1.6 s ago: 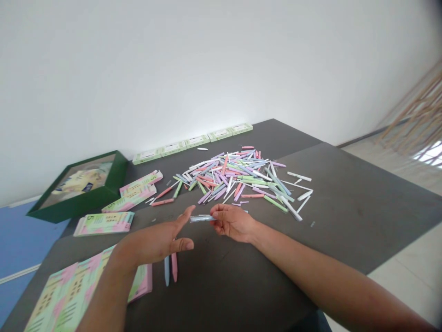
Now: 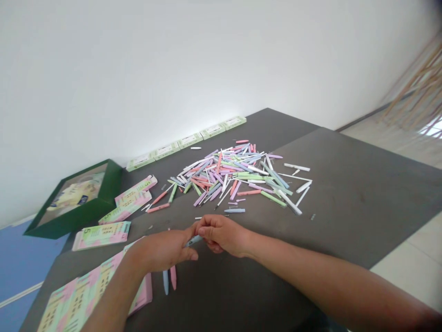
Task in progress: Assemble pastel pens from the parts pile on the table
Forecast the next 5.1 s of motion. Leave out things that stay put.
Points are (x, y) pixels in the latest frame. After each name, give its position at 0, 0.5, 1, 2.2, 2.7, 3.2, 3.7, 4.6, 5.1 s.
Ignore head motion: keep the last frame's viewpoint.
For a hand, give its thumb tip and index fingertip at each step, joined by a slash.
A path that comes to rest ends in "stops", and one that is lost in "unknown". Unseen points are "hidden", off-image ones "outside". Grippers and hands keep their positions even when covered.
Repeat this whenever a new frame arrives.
light blue pen barrel: (195, 240) (211, 197) (214, 202) (221, 208) stops
green pen upper barrel: (274, 198) (274, 198) (274, 198) (274, 198) (268, 197) (249, 202) (197, 240) (187, 262) (184, 268)
left hand: (193, 256)/(197, 231) (176, 252)/(182, 216) (176, 278)/(190, 241) (175, 279)/(183, 261) (171, 293)/(184, 271) (173, 300)/(184, 273) (195, 269)/(209, 237) (189, 276)/(195, 234) (182, 282)/(194, 240)
right hand: (196, 231)/(201, 233) (214, 203)/(210, 204) (217, 206)/(218, 205) (228, 199)/(227, 194) (274, 197)/(277, 195) (248, 209)/(246, 206) (186, 257)/(190, 247) (275, 197)/(279, 195) (279, 192)/(279, 192)

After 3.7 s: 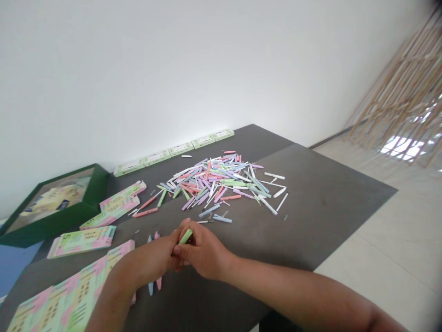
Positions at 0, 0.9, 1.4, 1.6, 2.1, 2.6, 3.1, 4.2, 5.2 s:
green pen upper barrel: (186, 237) (175, 259) (173, 264) (174, 267) (177, 267) (174, 254) (172, 247) (170, 252) (159, 250)
small green pen clicker: hidden hidden hidden hidden (236, 187) (202, 217) (187, 231) hidden hidden
left hand: (182, 265)/(197, 237) (176, 272)/(184, 235) (169, 278)/(182, 240) (171, 281)/(185, 243) (171, 285)/(186, 250) (172, 272)/(185, 243) (171, 266)/(182, 242) (167, 271)/(173, 272) (162, 263)/(172, 238)
right hand: (174, 252)/(178, 243) (257, 201)/(260, 200) (260, 197)/(260, 198) (253, 199)/(252, 198) (237, 188)/(234, 184) (203, 218)/(202, 212) (188, 229)/(192, 224) (185, 256)/(182, 246) (207, 223)/(205, 221)

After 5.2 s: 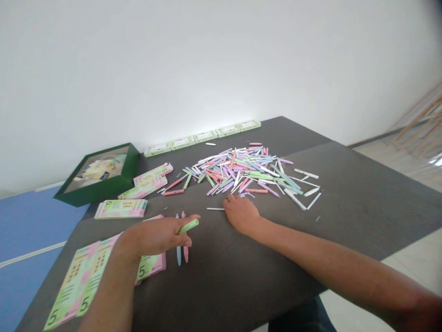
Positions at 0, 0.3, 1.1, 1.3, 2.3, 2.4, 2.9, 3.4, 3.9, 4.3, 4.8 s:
green pen upper barrel: (189, 226) (190, 227) (190, 229) (191, 230) (193, 232) stops
white ink refill: (217, 209) (217, 209) (214, 213) (214, 215) (217, 233) (217, 230) (216, 226) (218, 216) (227, 216) (220, 219) (218, 220)
left hand: (192, 238)/(198, 217) (193, 239)/(198, 219) (195, 241)/(201, 223) (195, 241)/(200, 221) (194, 244)/(203, 224) (195, 245)/(203, 225) (195, 245)/(204, 225) (194, 246)/(202, 226) (196, 246)/(202, 227) (195, 247)/(203, 231) (192, 249)/(203, 231)
right hand: (230, 210)/(228, 208) (229, 207)/(227, 207) (228, 213)/(226, 211) (227, 214)/(225, 212) (230, 227)/(229, 225) (230, 228)/(230, 225) (234, 225)/(229, 222) (237, 222)/(233, 219) (251, 213)/(245, 213) (244, 214)/(243, 213) (246, 213)/(240, 213)

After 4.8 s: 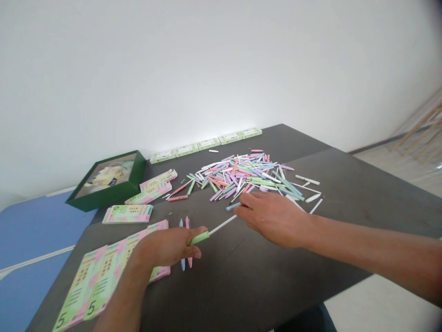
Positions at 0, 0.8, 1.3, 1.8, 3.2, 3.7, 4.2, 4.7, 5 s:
green pen upper barrel: (200, 238) (199, 238) (199, 242) (194, 238) (162, 223) (169, 226) (173, 228) (178, 228) (180, 228)
white ink refill: (223, 224) (213, 230) (216, 234) (212, 229) (180, 210) (188, 214) (190, 216) (195, 218) (197, 218)
green tapered pen grip section: hidden hidden hidden hidden hidden (214, 180) (220, 195) (223, 199) (219, 201)
left hand: (197, 254)/(207, 236) (198, 255)/(198, 261) (200, 257)/(205, 250) (197, 254)/(203, 238) (170, 236)/(163, 240) (178, 238)/(186, 222) (182, 241)/(176, 245) (183, 243)/(179, 245) (182, 243)/(186, 237)
right hand: (249, 218)/(244, 217) (224, 235)/(208, 227) (219, 240)/(212, 217) (240, 217)/(232, 210) (204, 187)/(202, 186) (214, 176)/(209, 179) (225, 198)/(219, 194) (225, 199)/(221, 196) (222, 201)/(217, 198)

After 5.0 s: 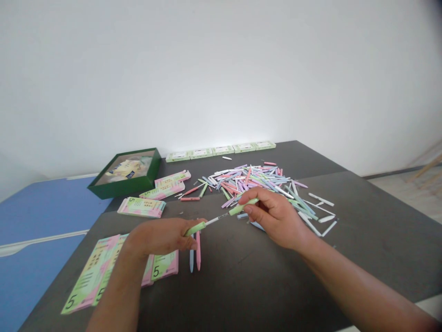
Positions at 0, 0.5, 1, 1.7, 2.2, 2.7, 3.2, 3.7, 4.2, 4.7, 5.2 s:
green pen upper barrel: (196, 228) (198, 229) (202, 232) (205, 236) (207, 239) stops
green tapered pen grip section: (242, 207) (239, 209) (223, 222) (229, 227) (233, 228) (231, 233) (231, 231) (230, 233) (233, 233) (230, 231) (229, 231)
left hand: (199, 243)/(201, 238) (199, 246)/(206, 231) (204, 250)/(210, 236) (202, 255)/(211, 239) (206, 256)/(213, 239) (206, 260)/(215, 235) (204, 260)/(215, 240) (203, 259)/(215, 240) (206, 261)/(214, 251) (206, 256)/(216, 243) (207, 256)/(215, 242)
right hand: (246, 207)/(240, 204) (243, 211)/(236, 209) (228, 224)/(220, 222) (230, 236)/(226, 228) (232, 235)/(231, 230) (228, 244)/(230, 235) (226, 249)/(225, 227) (229, 249)/(226, 230) (232, 247)/(235, 235) (234, 239)/(235, 233) (230, 235)/(235, 232)

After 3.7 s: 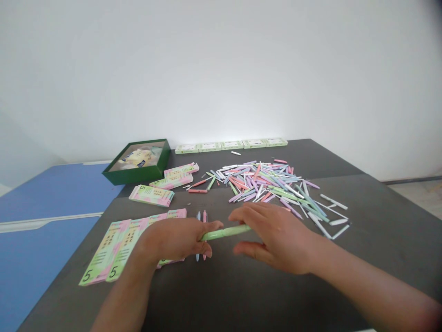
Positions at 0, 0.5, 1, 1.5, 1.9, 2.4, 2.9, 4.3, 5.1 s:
green pen upper barrel: (215, 234) (215, 235) (215, 233) (215, 232) (215, 232) (215, 232) (222, 226) (244, 219) (247, 221)
green tapered pen grip section: (238, 230) (241, 230) (238, 227) (236, 227) (236, 226) (235, 227) (242, 221) (264, 215) (269, 217)
left hand: (209, 252)/(221, 233) (211, 253)/(220, 244) (212, 249)/(222, 236) (213, 248)/(220, 235) (213, 250)/(221, 237) (215, 249)/(222, 239) (219, 243)/(228, 227) (240, 233)/(240, 231) (242, 235)/(244, 235)
right hand: (237, 245)/(234, 226) (239, 243)/(243, 232) (241, 236)/(243, 230) (238, 231)/(243, 228) (238, 233)/(242, 230) (239, 234)/(243, 231) (247, 227)/(247, 224) (266, 219)/(258, 212) (264, 223)/(259, 212)

